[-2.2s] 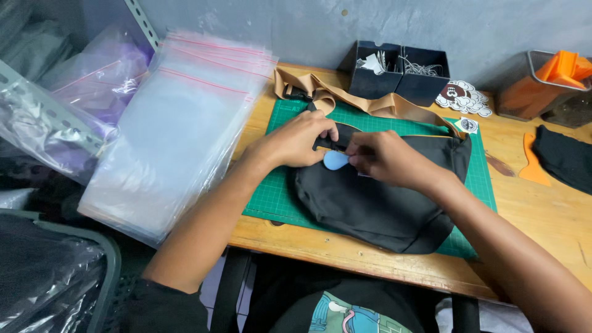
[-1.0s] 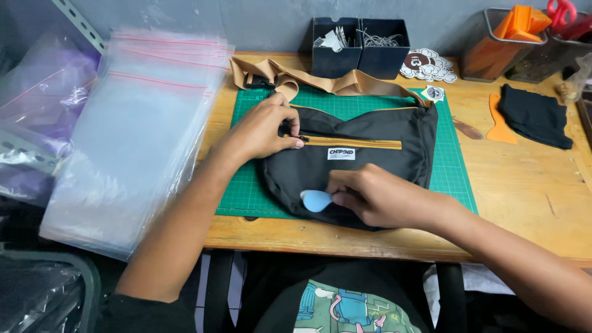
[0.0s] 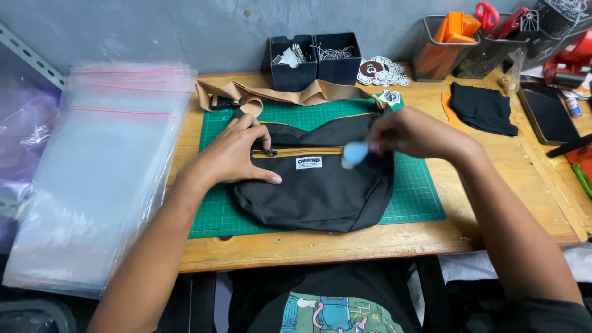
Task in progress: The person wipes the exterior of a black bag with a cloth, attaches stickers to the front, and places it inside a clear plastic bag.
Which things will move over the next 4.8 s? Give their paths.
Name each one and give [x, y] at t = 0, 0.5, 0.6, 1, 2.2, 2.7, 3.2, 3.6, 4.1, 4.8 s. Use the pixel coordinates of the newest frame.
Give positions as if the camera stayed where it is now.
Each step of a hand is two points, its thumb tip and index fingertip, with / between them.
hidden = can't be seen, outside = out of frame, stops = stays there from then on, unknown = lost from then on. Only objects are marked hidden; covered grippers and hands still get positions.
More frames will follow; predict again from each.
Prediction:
black bag with tan strap: [314, 174] [313, 174] [312, 176] [313, 175] [323, 170] [308, 167] [299, 171] [295, 169] [294, 169] [299, 171]
small light blue brush: [358, 152] [337, 148] [303, 152] [261, 143] [414, 88] [403, 93] [382, 115] [403, 86] [379, 97] [376, 108]
left hand: [276, 185]/[265, 151] [261, 148]/[257, 145] [254, 145]/[258, 142] [239, 137]/[259, 119] [360, 150]/[352, 141] [373, 145]/[359, 146] [364, 144]/[340, 141] [354, 129]/[330, 134] [356, 147]/[342, 135] [361, 159]/[358, 142]
right hand: [374, 148]/[370, 148] [349, 150]/[350, 146] [312, 154]/[312, 150] [272, 141]/[273, 142] [426, 90]/[427, 96] [418, 96]/[416, 98] [398, 117]/[395, 117] [403, 93]/[408, 95] [378, 107]/[382, 109] [384, 108]/[388, 103]

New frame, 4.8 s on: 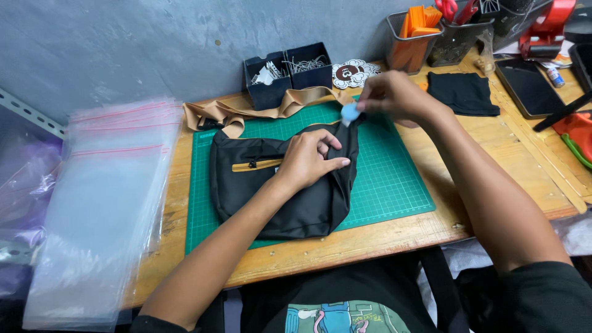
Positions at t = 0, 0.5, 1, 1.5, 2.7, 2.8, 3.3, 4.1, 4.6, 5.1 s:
black bag with tan strap: [285, 183] [285, 184] [283, 184] [283, 184] [283, 180] [281, 180] [291, 164] [277, 150] [273, 152] [283, 159]
small light blue brush: [352, 112] [351, 135] [353, 131] [361, 114] [346, 101] [340, 119] [350, 112] [332, 100] [311, 130] [334, 164]
left hand: [342, 163]/[338, 147] [335, 158]/[340, 134] [323, 148]/[335, 131] [327, 156]/[335, 135] [330, 132]/[326, 121] [337, 137]/[323, 125] [328, 211]/[324, 206] [293, 125]/[297, 126] [305, 134]/[299, 134] [305, 153]/[301, 138]
right hand: [359, 111]/[362, 105] [358, 132]/[358, 130] [360, 133]/[360, 125] [368, 111]/[371, 108] [344, 135]/[339, 111] [341, 144]/[334, 121] [353, 116]/[350, 118] [313, 125]/[324, 129] [303, 142]/[304, 140] [343, 170]/[343, 169]

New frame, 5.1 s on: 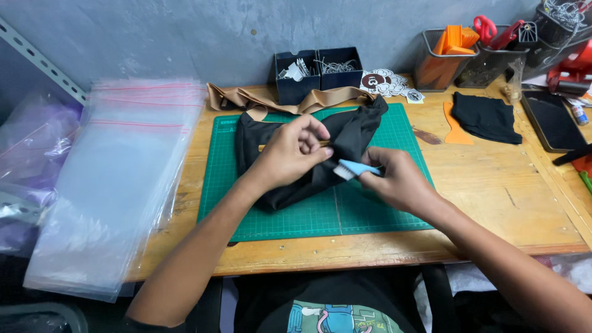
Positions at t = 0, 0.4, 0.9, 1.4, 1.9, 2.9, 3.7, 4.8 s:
black bag with tan strap: [305, 155] [312, 154] [313, 155] [310, 156] [316, 149] [339, 141] [325, 151] [346, 131]
small light blue brush: [354, 168] [379, 152] [371, 168] [360, 177] [366, 162] [366, 210] [400, 149] [394, 173]
left hand: [329, 152]/[326, 137] [340, 176]/[345, 174] [340, 158]/[329, 172] [341, 156]/[328, 174] [306, 199]/[314, 172] [311, 121]/[312, 125] [333, 145]/[316, 165] [312, 120]/[314, 128]
right hand: [363, 175]/[362, 174] [390, 158]/[392, 154] [382, 174]/[380, 158] [375, 180]/[377, 177] [368, 185]/[365, 148] [356, 169]/[350, 169] [409, 152]/[410, 148] [367, 136]/[384, 138]

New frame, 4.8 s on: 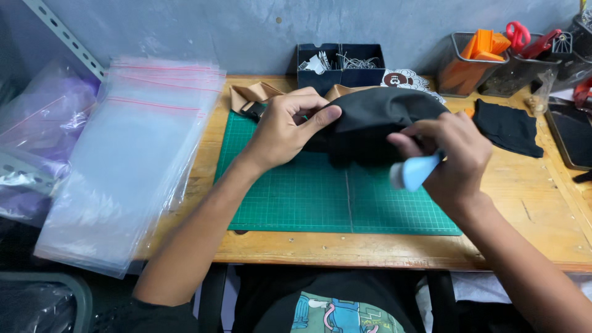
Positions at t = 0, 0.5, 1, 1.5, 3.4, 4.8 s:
black bag with tan strap: [370, 125] [357, 134] [361, 139] [360, 155] [385, 83] [370, 102]
small light blue brush: [415, 172] [359, 167] [381, 226] [355, 160] outside hidden
left hand: [337, 111]/[337, 119] [338, 114]/[349, 118] [348, 114]/[344, 117] [357, 136]/[347, 156] [322, 98]/[315, 114] [293, 88]/[269, 97]
right hand: [390, 132]/[408, 136] [371, 125]/[361, 129] [360, 187]/[370, 154] [359, 152]/[373, 149] outside unknown

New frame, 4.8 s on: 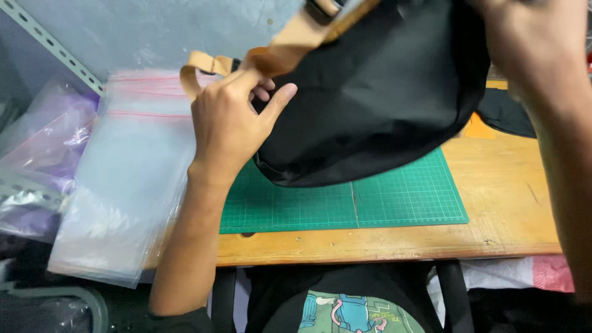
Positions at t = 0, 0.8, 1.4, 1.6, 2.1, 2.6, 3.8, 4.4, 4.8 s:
black bag with tan strap: [370, 97] [351, 163] [353, 159] [351, 158] [349, 164] [349, 165] stops
small light blue brush: hidden [392, 194] [399, 195] [412, 193] [397, 211] [407, 223] [284, 152] [380, 116] [349, 118]
left hand: [293, 88]/[270, 99] [316, 176]/[312, 185] [307, 180]/[307, 189] [309, 183]/[304, 186] [317, 197]/[313, 197] [317, 200]/[307, 194] [304, 181]/[265, 119] [305, 183]/[285, 133] [318, 184]/[330, 150]

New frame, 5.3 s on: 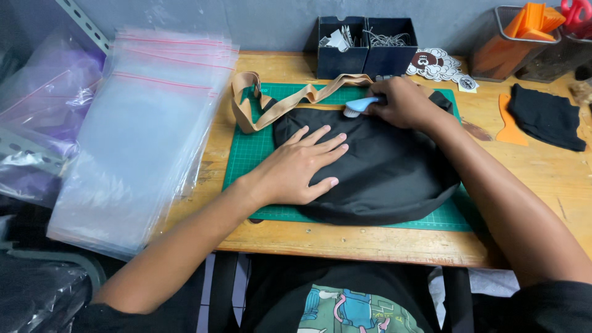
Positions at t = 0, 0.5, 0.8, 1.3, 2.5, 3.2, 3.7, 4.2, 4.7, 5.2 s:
small light blue brush: [361, 105] [318, 117] [361, 117] [318, 113] [432, 96] [433, 115] [343, 138] [288, 143] [331, 120] [431, 132]
left hand: [334, 182]/[349, 148] [336, 181]/[349, 149] [336, 182]/[349, 147] [337, 183]/[350, 145] [336, 184]/[351, 147] [322, 150]/[314, 103] [276, 137]/[286, 112] [272, 133]/[275, 116] [279, 136]/[289, 116] [310, 153]/[295, 115]
right hand: [368, 109]/[370, 104] [334, 116]/[330, 110] [379, 113]/[376, 108] [336, 114]/[327, 106] [447, 94]/[443, 93] [454, 104]/[451, 104] [369, 134]/[356, 131] [307, 138]/[301, 138] [349, 118]/[347, 117] [460, 125]/[446, 124]

